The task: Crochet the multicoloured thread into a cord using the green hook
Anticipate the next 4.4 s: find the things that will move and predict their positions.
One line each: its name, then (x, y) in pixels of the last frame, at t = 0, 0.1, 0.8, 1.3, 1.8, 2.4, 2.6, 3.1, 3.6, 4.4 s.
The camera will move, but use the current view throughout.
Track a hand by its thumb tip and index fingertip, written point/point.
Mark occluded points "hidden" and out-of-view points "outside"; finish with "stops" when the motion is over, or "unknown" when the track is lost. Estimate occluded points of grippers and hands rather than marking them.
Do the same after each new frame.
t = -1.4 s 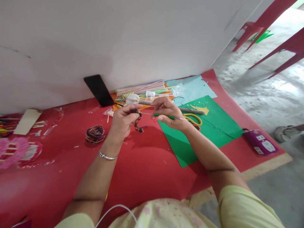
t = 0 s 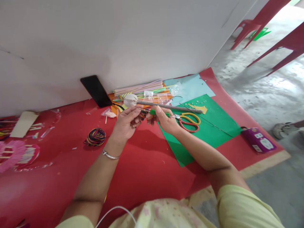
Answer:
green crochet hook: (153, 113) (154, 111) (153, 110) (153, 109) (156, 112) (158, 112) (158, 115) (158, 116) (159, 117) (161, 119)
multicoloured crocheted cord: (143, 115) (144, 117) (148, 121) (143, 120) (148, 121) (151, 125) (153, 125) (152, 126) (146, 121) (143, 110)
left hand: (143, 111)/(141, 108) (143, 112)/(141, 108) (142, 113)/(140, 105) (142, 113)/(140, 104) (141, 116)/(141, 106) (143, 118)/(144, 109) (144, 121)/(147, 110) (143, 122)/(147, 113) (143, 122)/(147, 113) (140, 112)/(137, 105)
right hand: (156, 105)/(146, 117) (156, 102)/(146, 114) (152, 99)/(149, 115) (156, 101)/(148, 114) (151, 103)/(151, 113) (152, 106)/(151, 116) (151, 108)/(152, 118) (153, 111)/(154, 121) (154, 113)/(154, 122) (150, 113)/(148, 120)

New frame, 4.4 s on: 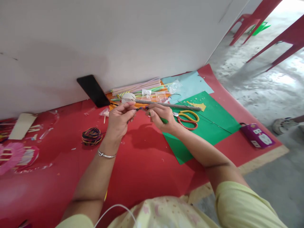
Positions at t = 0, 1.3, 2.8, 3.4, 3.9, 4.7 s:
green crochet hook: (159, 117) (151, 124) (150, 114) (154, 117) (149, 112) (149, 112)
multicoloured crocheted cord: (141, 109) (140, 109) (138, 127) (140, 113) stops
left hand: (137, 111)/(135, 104) (140, 109)/(135, 102) (140, 115)/(140, 109) (139, 112)/(137, 105) stops
right hand: (147, 112)/(146, 118) (144, 120)/(139, 116) (149, 103)/(143, 118) (147, 114)/(141, 119) (155, 101)/(142, 112) (150, 100)/(143, 112)

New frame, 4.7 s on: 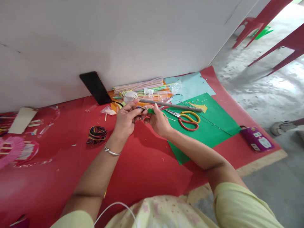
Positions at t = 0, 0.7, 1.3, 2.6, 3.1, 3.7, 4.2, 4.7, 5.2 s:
green crochet hook: (151, 111) (151, 112) (152, 111) (158, 117) (163, 118) (164, 119) (164, 121) (154, 114) (153, 113)
multicoloured crocheted cord: (142, 111) (142, 111) (139, 116) (134, 120) (135, 124) (135, 127) (136, 128) (137, 119) (139, 109)
left hand: (143, 110)/(139, 103) (143, 109)/(141, 101) (142, 107)/(137, 98) (135, 114)/(138, 103) (137, 121)/(143, 111) (138, 127)/(147, 114) (137, 125)/(148, 111) (141, 118)/(143, 105) (145, 109)/(138, 100)
right hand: (153, 99)/(145, 111) (156, 104)/(144, 111) (155, 98)/(146, 110) (152, 122)/(143, 117) (152, 120)/(148, 123) (152, 123)/(151, 126) (151, 126)/(147, 126) (151, 107)/(146, 114) (148, 109)/(143, 117)

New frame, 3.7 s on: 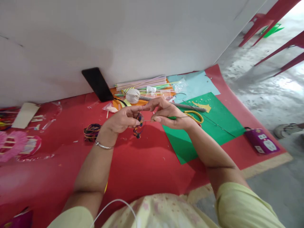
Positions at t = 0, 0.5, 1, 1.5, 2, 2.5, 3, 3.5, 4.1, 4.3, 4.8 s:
green crochet hook: (167, 118) (167, 120) (157, 112) (156, 112) (157, 108) (160, 103) (158, 104) (158, 104) (155, 108) (155, 107) (158, 108)
multicoloured crocheted cord: (137, 125) (138, 126) (139, 117) (141, 107) (148, 117) (144, 114) (145, 118) (142, 115) (145, 117) (145, 116) (148, 122)
left hand: (140, 125)/(149, 112) (139, 123)/(150, 109) (143, 117)/(145, 103) (147, 108)/(141, 97) (147, 108)/(141, 91) (147, 108)/(134, 83) (145, 109)/(131, 83) (146, 109)/(132, 85) (146, 107)/(125, 82) (145, 108)/(126, 84) (145, 116)/(141, 91)
right hand: (155, 122)/(153, 125) (154, 124)/(149, 125) (154, 105)/(148, 112) (151, 107)/(145, 116) (159, 98)/(149, 112) (164, 84)/(152, 106) (158, 88)/(153, 108) (164, 88)/(151, 105) (159, 97)/(149, 111) (158, 100)/(146, 110) (158, 92)/(151, 112)

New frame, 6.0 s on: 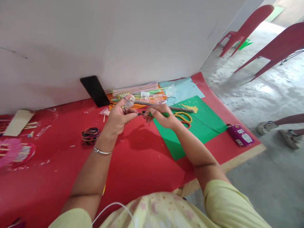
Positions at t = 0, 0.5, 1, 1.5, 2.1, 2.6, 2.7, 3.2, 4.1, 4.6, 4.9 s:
green crochet hook: (160, 114) (151, 123) (157, 119) (146, 114) (152, 116) (147, 110) (148, 109) (150, 110) (156, 115) (157, 118) (157, 118)
multicoloured crocheted cord: (146, 116) (138, 112) (138, 114) (134, 123) (141, 114) (140, 113) (139, 112) (137, 116) (135, 119) (131, 122) (138, 116)
left hand: (139, 115)/(133, 94) (137, 114)/(136, 97) (135, 115)/(132, 97) (138, 114)/(135, 95) (139, 112)/(130, 93) (139, 112)/(126, 90) (138, 112)/(124, 90) (137, 109)/(124, 90) (133, 114)/(131, 94) (131, 113)/(131, 96) (136, 114)/(132, 93)
right hand: (148, 109)/(144, 118) (142, 121)/(139, 116) (144, 119)/(140, 120) (148, 106)/(141, 116) (143, 112)/(139, 117) (147, 99)/(142, 110) (148, 100)/(144, 110) (150, 99)/(144, 110) (147, 112)/(141, 117) (145, 115)/(141, 118) (145, 117)/(140, 118)

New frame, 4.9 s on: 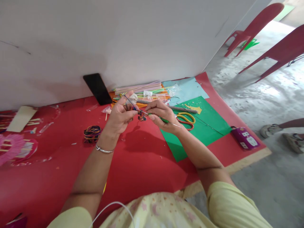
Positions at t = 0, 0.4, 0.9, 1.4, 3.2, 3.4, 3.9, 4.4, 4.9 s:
green crochet hook: (161, 118) (161, 119) (162, 122) (159, 114) (154, 109) (154, 110) (158, 113) (150, 111) (151, 110)
multicoloured crocheted cord: (141, 116) (140, 117) (138, 119) (139, 119) (141, 117) (141, 119) (136, 121) (142, 112) (144, 115)
left hand: (139, 113)/(135, 91) (141, 114)/(134, 90) (140, 115)/(136, 91) (140, 115)/(136, 90) (142, 112)/(138, 94) (141, 113)/(138, 94) (136, 114)/(137, 95) (144, 108)/(135, 94) (140, 107)/(135, 94)
right hand: (149, 116)/(143, 118) (148, 117)/(144, 117) (150, 121)/(145, 118) (153, 110)/(149, 118) (156, 102)/(144, 108) (156, 106)/(146, 115) (152, 112)/(146, 115) (152, 103)/(141, 112) (152, 101)/(143, 112)

